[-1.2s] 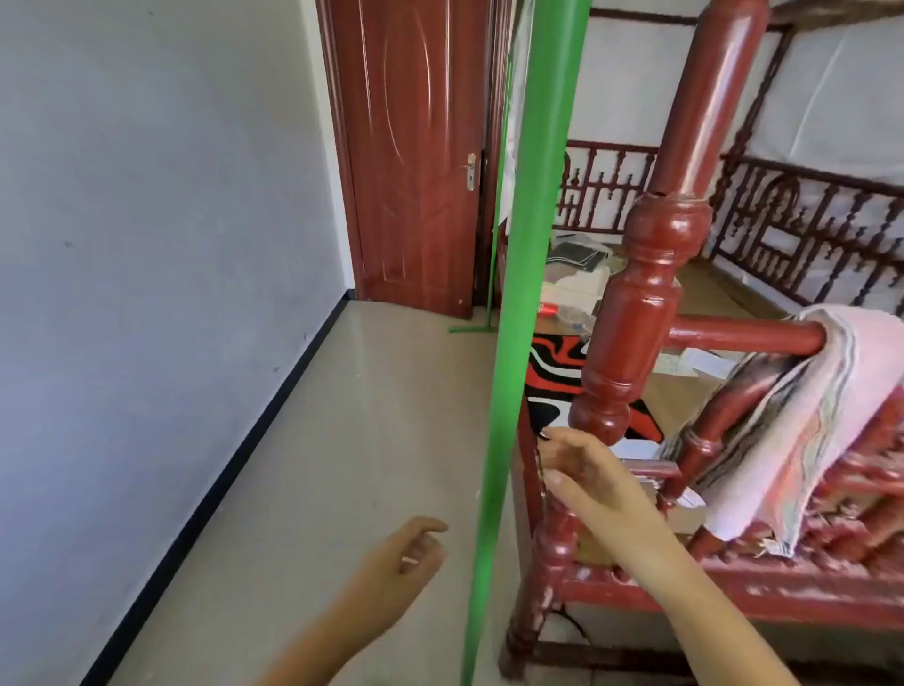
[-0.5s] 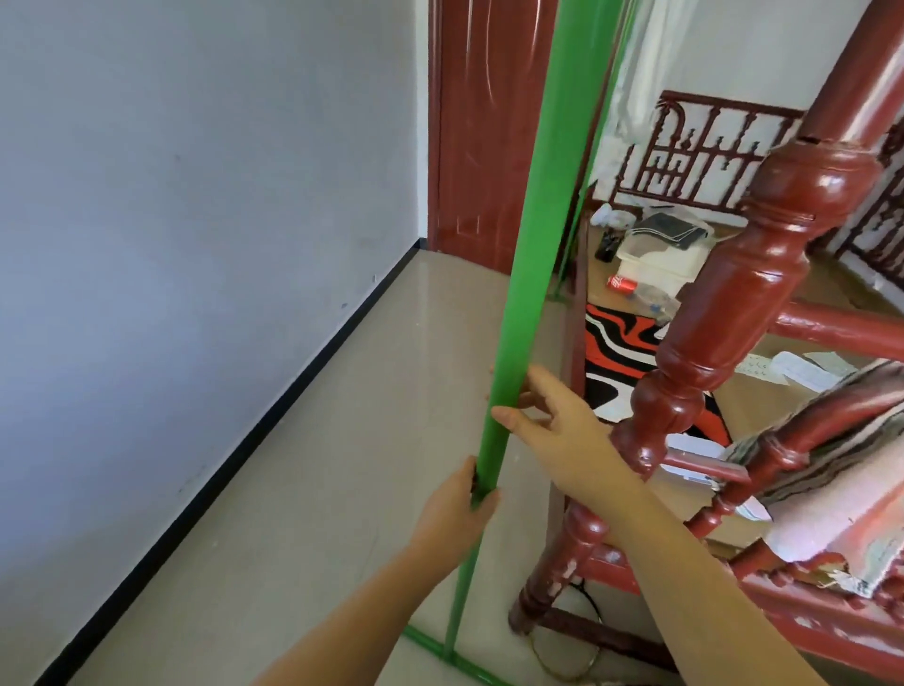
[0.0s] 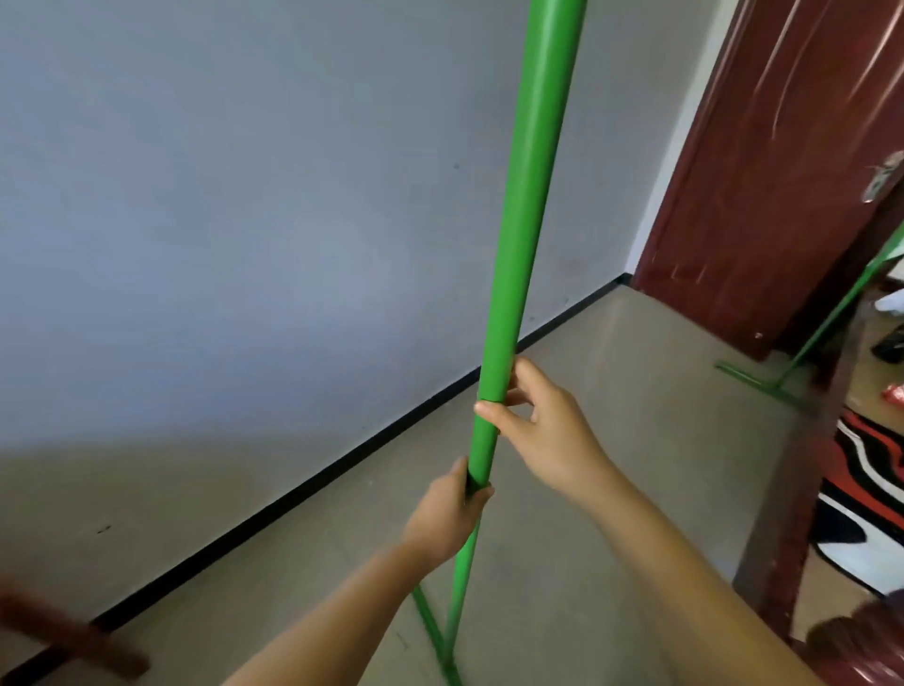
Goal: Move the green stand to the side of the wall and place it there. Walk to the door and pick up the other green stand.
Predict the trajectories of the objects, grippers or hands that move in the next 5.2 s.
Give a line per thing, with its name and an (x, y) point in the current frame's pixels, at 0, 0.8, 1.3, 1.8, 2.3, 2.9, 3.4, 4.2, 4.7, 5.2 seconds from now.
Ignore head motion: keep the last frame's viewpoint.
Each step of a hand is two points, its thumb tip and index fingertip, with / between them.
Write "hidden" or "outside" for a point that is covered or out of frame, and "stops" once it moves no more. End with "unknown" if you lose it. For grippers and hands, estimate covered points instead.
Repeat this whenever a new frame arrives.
green pole stand with T-shaped base: (494, 375) (70, 312) outside outside (734, 100) stops
left hand: (489, 486)/(481, 479) (157, 419)/(155, 418) (33, 434)/(28, 424) (3, 439)/outside outside (277, 581)/(273, 537) (491, 454)/(500, 422) (639, 314)/(656, 296) (749, 267)/(752, 258) (791, 229)/(802, 215)
right hand: (474, 404)/(482, 386) (53, 336)/(62, 317) outside outside (172, 458)/(171, 419) (484, 588)/(493, 544) (641, 522)/(659, 491) (773, 363)/(788, 362) (858, 327)/(871, 320) (883, 257)/(893, 254)

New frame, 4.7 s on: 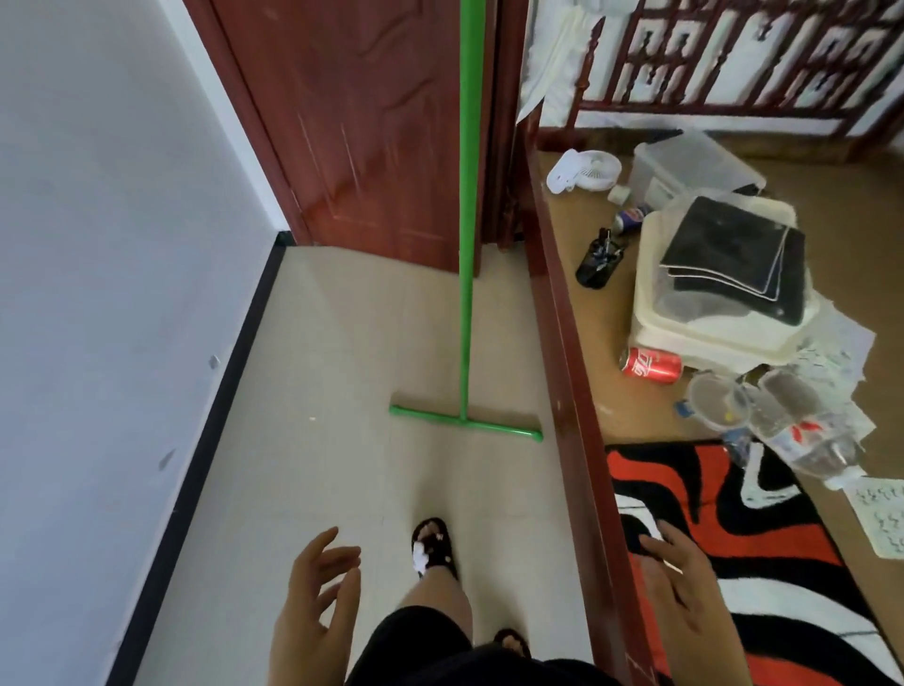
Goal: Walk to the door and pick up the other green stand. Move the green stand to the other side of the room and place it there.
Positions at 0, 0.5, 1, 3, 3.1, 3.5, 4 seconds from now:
green pole stand with T-shaped base: (469, 163) (469, 163) (467, 91) (36, 107) (33, 110) outside outside
left hand: (359, 588)/(354, 541) (407, 251)/(408, 217) (481, 170)/(481, 165) (95, 142)/(96, 157) (94, 145)/(94, 161) (70, 160)/(62, 172) (66, 167)/(57, 180)
right hand: (640, 567)/(649, 520) (577, 264)/(587, 248) (460, 116)/(452, 82) (50, 82)/(29, 87) (49, 84)/(26, 87) (27, 99)/(4, 102) (24, 103)/outside

